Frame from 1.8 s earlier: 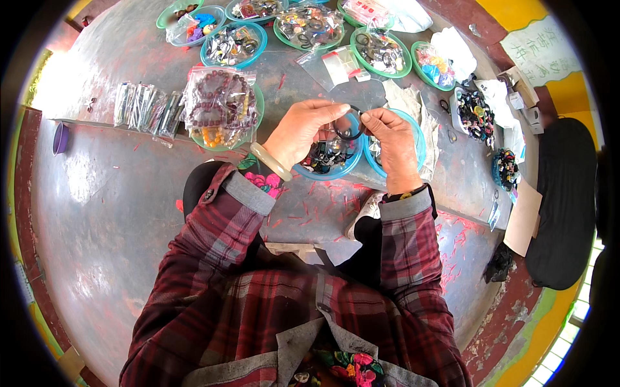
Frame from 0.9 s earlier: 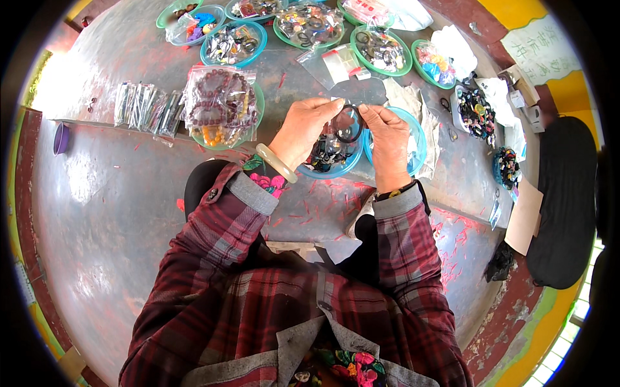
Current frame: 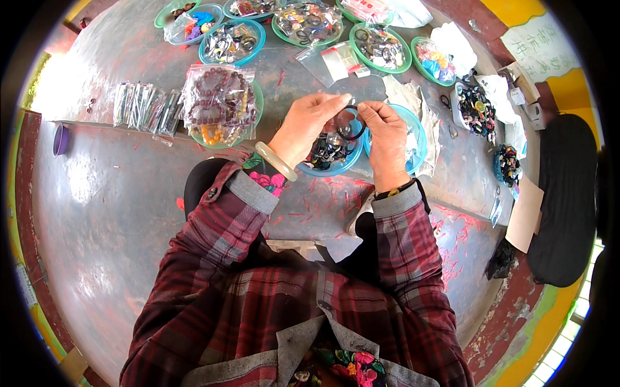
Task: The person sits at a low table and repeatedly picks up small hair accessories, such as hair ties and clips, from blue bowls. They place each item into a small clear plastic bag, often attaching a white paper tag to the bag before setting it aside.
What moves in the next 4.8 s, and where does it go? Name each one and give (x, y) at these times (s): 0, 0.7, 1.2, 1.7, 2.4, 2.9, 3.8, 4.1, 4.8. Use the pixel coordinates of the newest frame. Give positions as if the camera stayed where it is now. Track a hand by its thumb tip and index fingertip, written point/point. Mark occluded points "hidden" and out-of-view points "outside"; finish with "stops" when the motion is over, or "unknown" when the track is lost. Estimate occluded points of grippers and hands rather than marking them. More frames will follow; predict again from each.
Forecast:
black ring hair tie: (350, 123) (356, 119) (338, 98) (341, 97) (348, 102) (354, 140) (349, 113) (347, 101) (355, 117)
small clear plastic bag: (352, 104) (356, 104) (338, 99) (342, 99) (350, 99) (356, 130) (357, 97) (348, 99) (355, 108)
left hand: (344, 103)/(349, 108) (351, 118)/(354, 119) (334, 99)/(337, 102) (335, 97)/(338, 103) (343, 105)/(346, 110) (351, 141)/(347, 141) (343, 101)/(349, 116) (335, 95)/(345, 99) (344, 104)/(355, 110)
right hand: (362, 107)/(359, 107) (386, 102)/(375, 105) (382, 101)/(377, 107) (357, 108)/(357, 116) (365, 105)/(367, 111) (360, 117)/(358, 116) (369, 114)/(374, 106) (356, 119)/(371, 99) (376, 105)/(366, 102)

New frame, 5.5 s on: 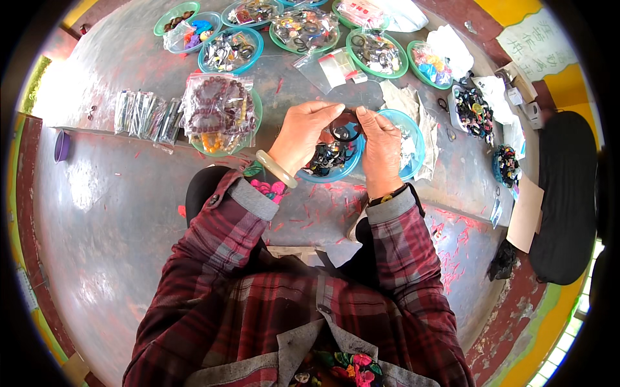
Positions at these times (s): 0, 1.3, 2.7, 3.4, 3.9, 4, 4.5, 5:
black ring hair tie: (346, 126) (337, 117) (384, 140) hidden hidden hidden hidden hidden
small clear plastic bag: (347, 120) (338, 113) (385, 143) hidden hidden hidden hidden hidden
small clear plastic bag: hidden hidden (294, 68) (275, 69) (278, 67) stops
left hand: (338, 107)/(344, 109) (321, 98)/(330, 103) (269, 72)/(284, 75) (246, 73)/(261, 73) (251, 75)/(268, 75) (252, 74)/(268, 75) (255, 74)/(271, 76) (259, 75)/(274, 77)
right hand: (362, 110)/(357, 110) (352, 116)/(349, 116) (406, 130)/(404, 131) (287, 152)/(296, 147) (287, 150)/(295, 150) (288, 150)/(296, 151) (294, 148)/(299, 150) (301, 146)/(305, 149)

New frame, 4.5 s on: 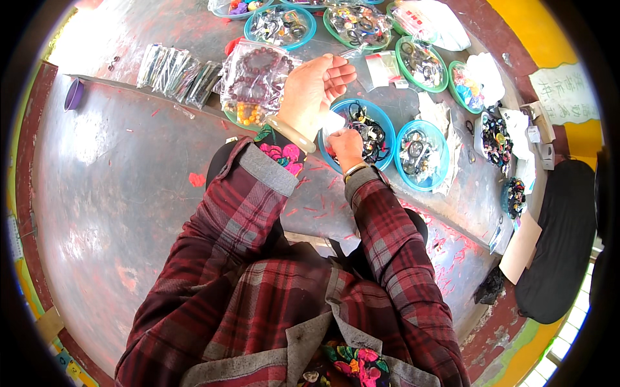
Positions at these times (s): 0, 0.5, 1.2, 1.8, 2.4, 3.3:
small clear plastic bag: (354, 56) (355, 57) (355, 58) (400, 107) stops
left hand: (327, 56)/(341, 62) (330, 58)/(344, 64) (333, 59)/(347, 65) (379, 112)/(394, 90) (386, 102)/(389, 107) (389, 109)/(390, 114)
right hand: (329, 137)/(333, 140) (334, 136)/(337, 141) (349, 128)/(348, 131) (418, 118)/(411, 122) (412, 121)/(404, 118) (403, 125)/(397, 124)

